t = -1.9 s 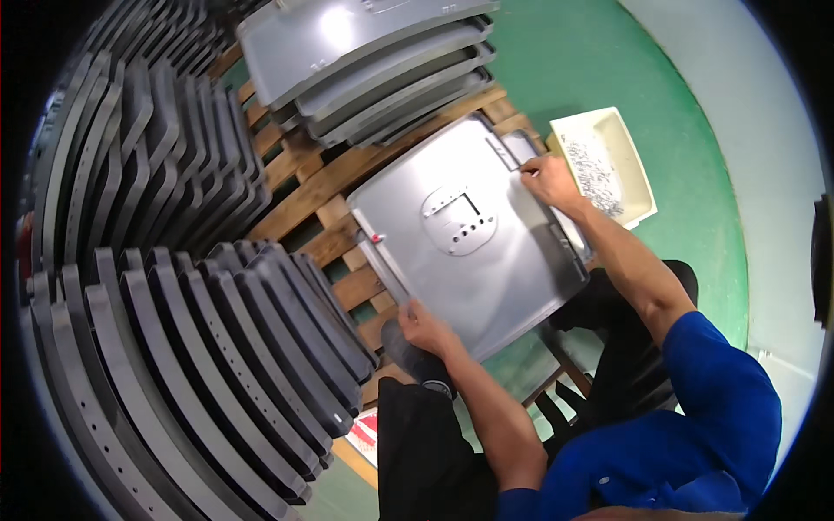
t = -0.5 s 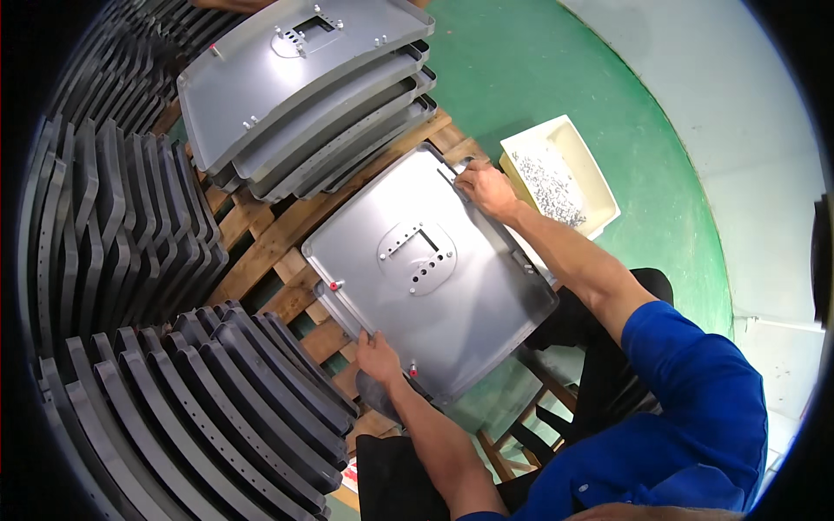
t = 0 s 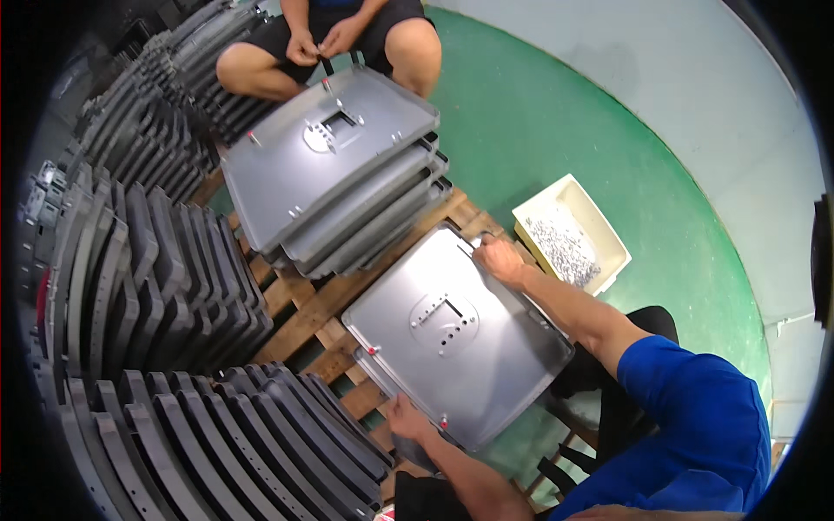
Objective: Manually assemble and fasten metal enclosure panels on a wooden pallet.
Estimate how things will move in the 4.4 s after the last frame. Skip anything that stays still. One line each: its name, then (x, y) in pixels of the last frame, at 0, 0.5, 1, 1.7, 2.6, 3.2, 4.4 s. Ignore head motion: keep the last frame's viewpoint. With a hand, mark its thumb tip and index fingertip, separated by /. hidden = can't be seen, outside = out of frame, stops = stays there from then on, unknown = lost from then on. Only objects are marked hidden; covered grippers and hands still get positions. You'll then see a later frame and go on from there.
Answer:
handful of small silver fasteners: hidden (467, 365) (482, 364) (484, 367) (487, 364) (485, 368) (492, 369)
left hand: (397, 395)/(395, 397) (432, 360)/(458, 348) (457, 354)/(478, 340) (470, 356)/(476, 347) (472, 348)/(477, 347) (476, 350)/(477, 347) (475, 351)/(485, 350)
right hand: (480, 256)/(479, 257) (484, 352)/(466, 341) (495, 364)/(487, 358) (483, 359)/(476, 351) (488, 345)/(477, 336) (491, 348)/(480, 346) (482, 248)/(477, 245)

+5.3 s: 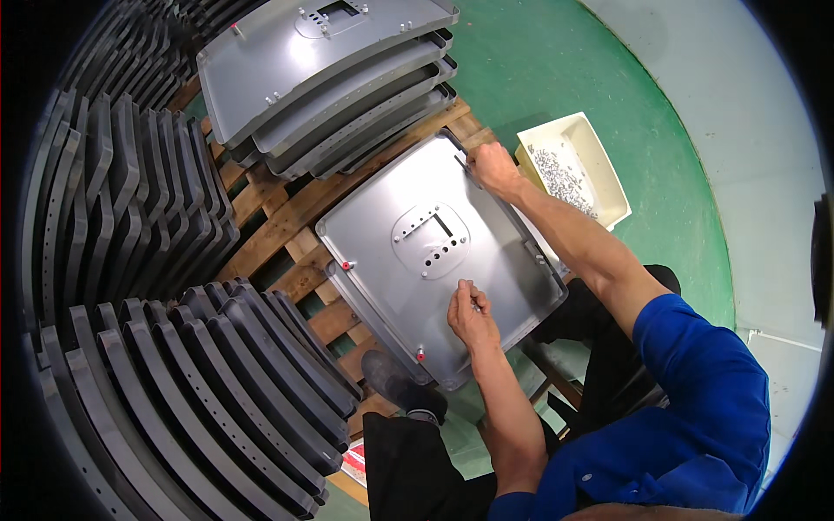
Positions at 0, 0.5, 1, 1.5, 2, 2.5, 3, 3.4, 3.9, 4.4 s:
grey metal enclosure panel: hidden hidden hidden (624, 345) (592, 340) (620, 336) (681, 317) (553, 265) (452, 272) (450, 263)
left hand: (460, 282)/(468, 283) (461, 282)/(470, 285) (450, 284)/(472, 295) (500, 289)/(513, 308) (568, 335)/(569, 357) (623, 363)/(613, 380) (676, 287)/(651, 311) (424, 294)/(392, 313) (346, 238)/(323, 257) (372, 210)/(352, 224)
right hand: (476, 163)/(472, 161) (473, 166)/(471, 166) (515, 158)/(509, 148) (648, 370)/(646, 382) (596, 398)/(594, 399) (623, 398)/(619, 397) (718, 345)/(707, 346) (657, 325)/(652, 316) (506, 356)/(508, 356) (476, 356)/(473, 354)

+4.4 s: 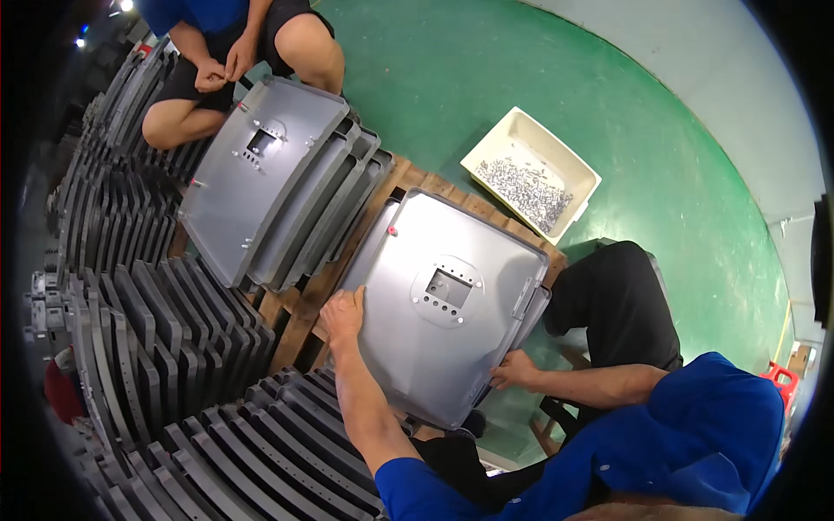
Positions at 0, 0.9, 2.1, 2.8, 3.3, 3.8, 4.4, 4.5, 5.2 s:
left hand: (360, 287)/(349, 302) (366, 276)/(355, 291) (460, 379)/(470, 361) (446, 386)/(459, 375) (446, 384)/(460, 374) (449, 381)/(466, 372) (455, 376)/(467, 346) (460, 371)/(472, 340) (468, 365)/(469, 350)
right hand: (491, 372)/(491, 369) (491, 370)/(494, 371) (536, 364)/(530, 353) (536, 285)/(531, 282) (538, 285)/(530, 284) (533, 287)/(531, 286) (512, 359)/(498, 355) (510, 372)/(497, 367) (526, 293)/(525, 293)

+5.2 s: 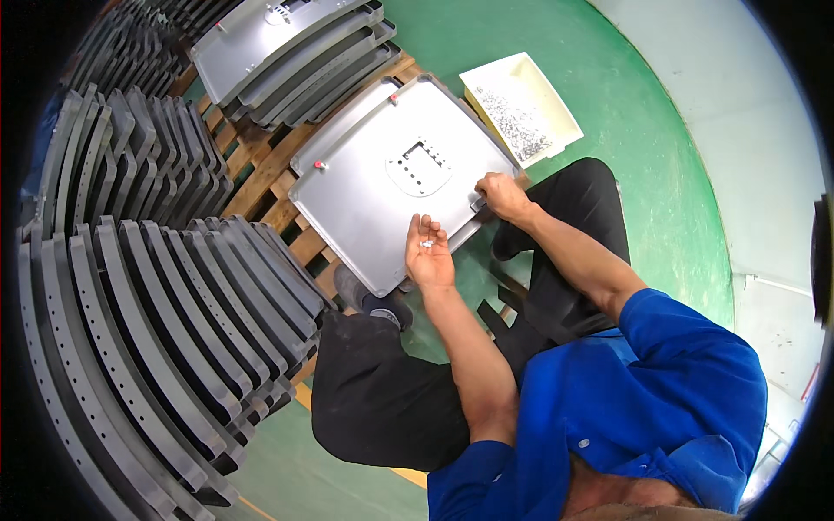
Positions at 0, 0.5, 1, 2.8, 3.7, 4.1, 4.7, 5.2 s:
handful of small silver fasteners: (427, 242) (428, 241) (429, 240) (428, 241) hidden hidden (462, 241) (432, 252)
left hand: (413, 230)/(417, 215) (413, 228)/(420, 214) (412, 228)/(420, 213) (413, 231)/(418, 208) (461, 233)/(469, 227) (496, 226)/(508, 217) (449, 233)/(465, 217) (390, 246)/(423, 216)
right hand: (485, 190)/(483, 190) (489, 193)/(488, 195) (487, 198)/(489, 198) (454, 204)/(446, 194) (442, 221)/(439, 214) (418, 259)/(413, 256) (418, 256)/(414, 249) (435, 235)/(427, 223)

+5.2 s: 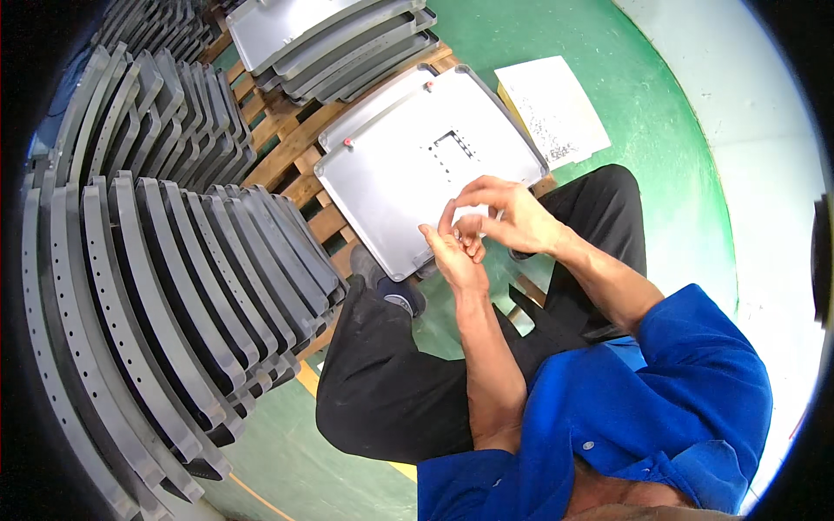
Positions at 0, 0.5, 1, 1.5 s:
left hand: (419, 227)/(454, 202) (435, 222)/(449, 202) (453, 243)/(466, 245) (447, 251)/(453, 249)
right hand: (469, 219)/(461, 207) (463, 231)/(461, 222) (441, 226)/(437, 221) (436, 251)/(434, 248)

